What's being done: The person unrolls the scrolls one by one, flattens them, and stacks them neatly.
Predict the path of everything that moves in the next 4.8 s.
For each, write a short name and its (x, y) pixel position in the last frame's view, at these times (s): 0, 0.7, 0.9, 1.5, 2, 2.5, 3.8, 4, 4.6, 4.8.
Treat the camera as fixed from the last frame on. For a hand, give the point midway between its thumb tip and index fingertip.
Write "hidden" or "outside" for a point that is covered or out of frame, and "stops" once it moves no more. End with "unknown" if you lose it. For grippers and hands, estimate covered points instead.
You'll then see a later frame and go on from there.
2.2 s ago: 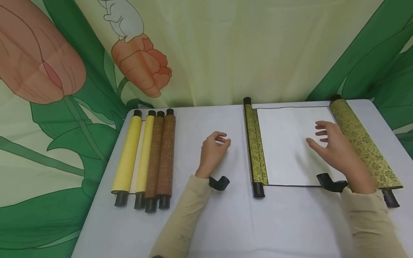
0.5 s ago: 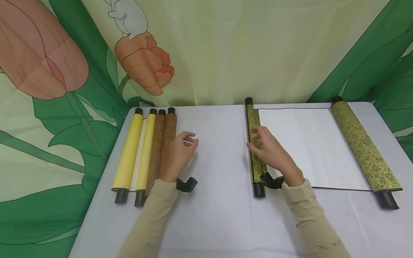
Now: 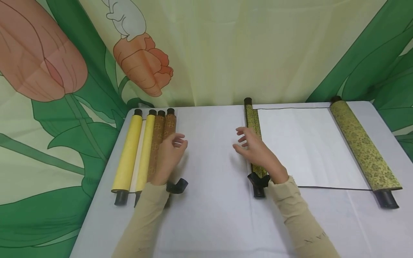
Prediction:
left hand: (187, 139) (172, 139) (168, 140) (160, 142) (158, 139) (156, 140) (156, 142) (156, 142) (159, 142) (161, 140)
right hand: (237, 138) (217, 143) (210, 146) (193, 151) (183, 151) (175, 151) (167, 154) (168, 154) (175, 155) (177, 153)

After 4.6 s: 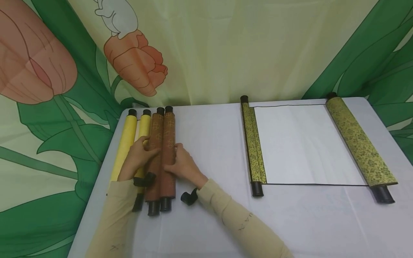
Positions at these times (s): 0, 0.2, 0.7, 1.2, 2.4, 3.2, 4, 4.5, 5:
reddish-brown patterned scroll: (161, 156) (164, 154) (169, 152) (178, 149) (206, 145) (220, 148) (225, 149) stops
left hand: (155, 143) (157, 141) (161, 138) (171, 134) (200, 131) (212, 133) (217, 135) (215, 137) (211, 139)
right hand: (171, 156) (173, 154) (178, 151) (187, 148) (217, 145) (231, 148) (239, 148) (242, 150) (244, 150)

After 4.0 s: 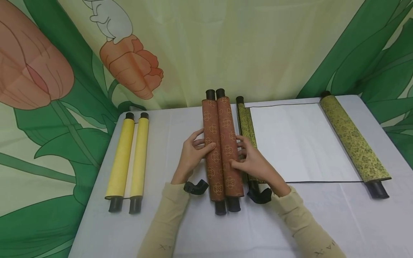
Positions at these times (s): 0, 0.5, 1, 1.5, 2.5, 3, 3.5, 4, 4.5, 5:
left hand: (213, 135) (211, 138) (207, 140) (207, 141) (201, 142) (206, 142) (203, 144) (199, 144) stops
right hand: (234, 148) (238, 150) (240, 150) (232, 151) (239, 150) (236, 150) (239, 150) (242, 148) (248, 148) (249, 149)

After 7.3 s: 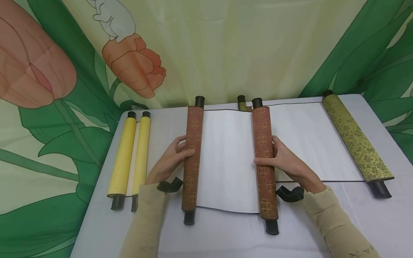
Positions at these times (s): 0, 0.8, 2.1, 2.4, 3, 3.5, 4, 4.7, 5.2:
reddish-brown patterned scroll: (228, 160) (228, 159) (228, 162) (228, 162) (226, 163) (228, 164) (230, 165) (234, 164) (237, 163)
left hand: (193, 143) (189, 145) (185, 144) (182, 144) (179, 144) (180, 144) (182, 143) stops
right hand: (261, 148) (268, 144) (273, 143) (278, 142) (282, 141) (285, 142) (283, 142) (289, 141) (294, 138)

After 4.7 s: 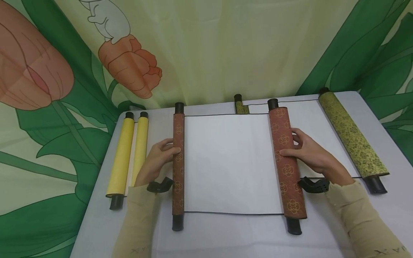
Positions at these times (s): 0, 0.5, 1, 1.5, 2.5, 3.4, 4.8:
reddish-brown patterned scroll: (230, 163) (233, 162) (239, 158) (248, 155) (275, 148) (300, 145) (302, 148)
left hand: (180, 144) (181, 143) (183, 142) (192, 138) (220, 129) (246, 125) (256, 126)
right hand: (284, 139) (290, 136) (299, 132) (309, 130) (338, 120) (361, 116) (352, 120)

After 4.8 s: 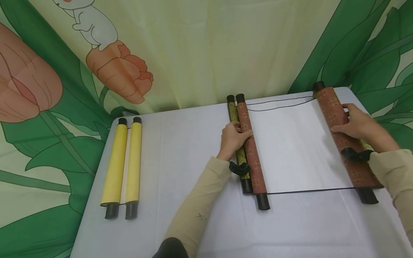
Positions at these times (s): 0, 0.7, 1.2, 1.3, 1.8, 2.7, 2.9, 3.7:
left hand: (249, 127) (253, 130) (252, 131) (251, 130) (236, 126) (205, 131) (199, 133) (179, 139)
right hand: (344, 116) (338, 120) (334, 121) (334, 122) (335, 119) (304, 115) (293, 116) (250, 122)

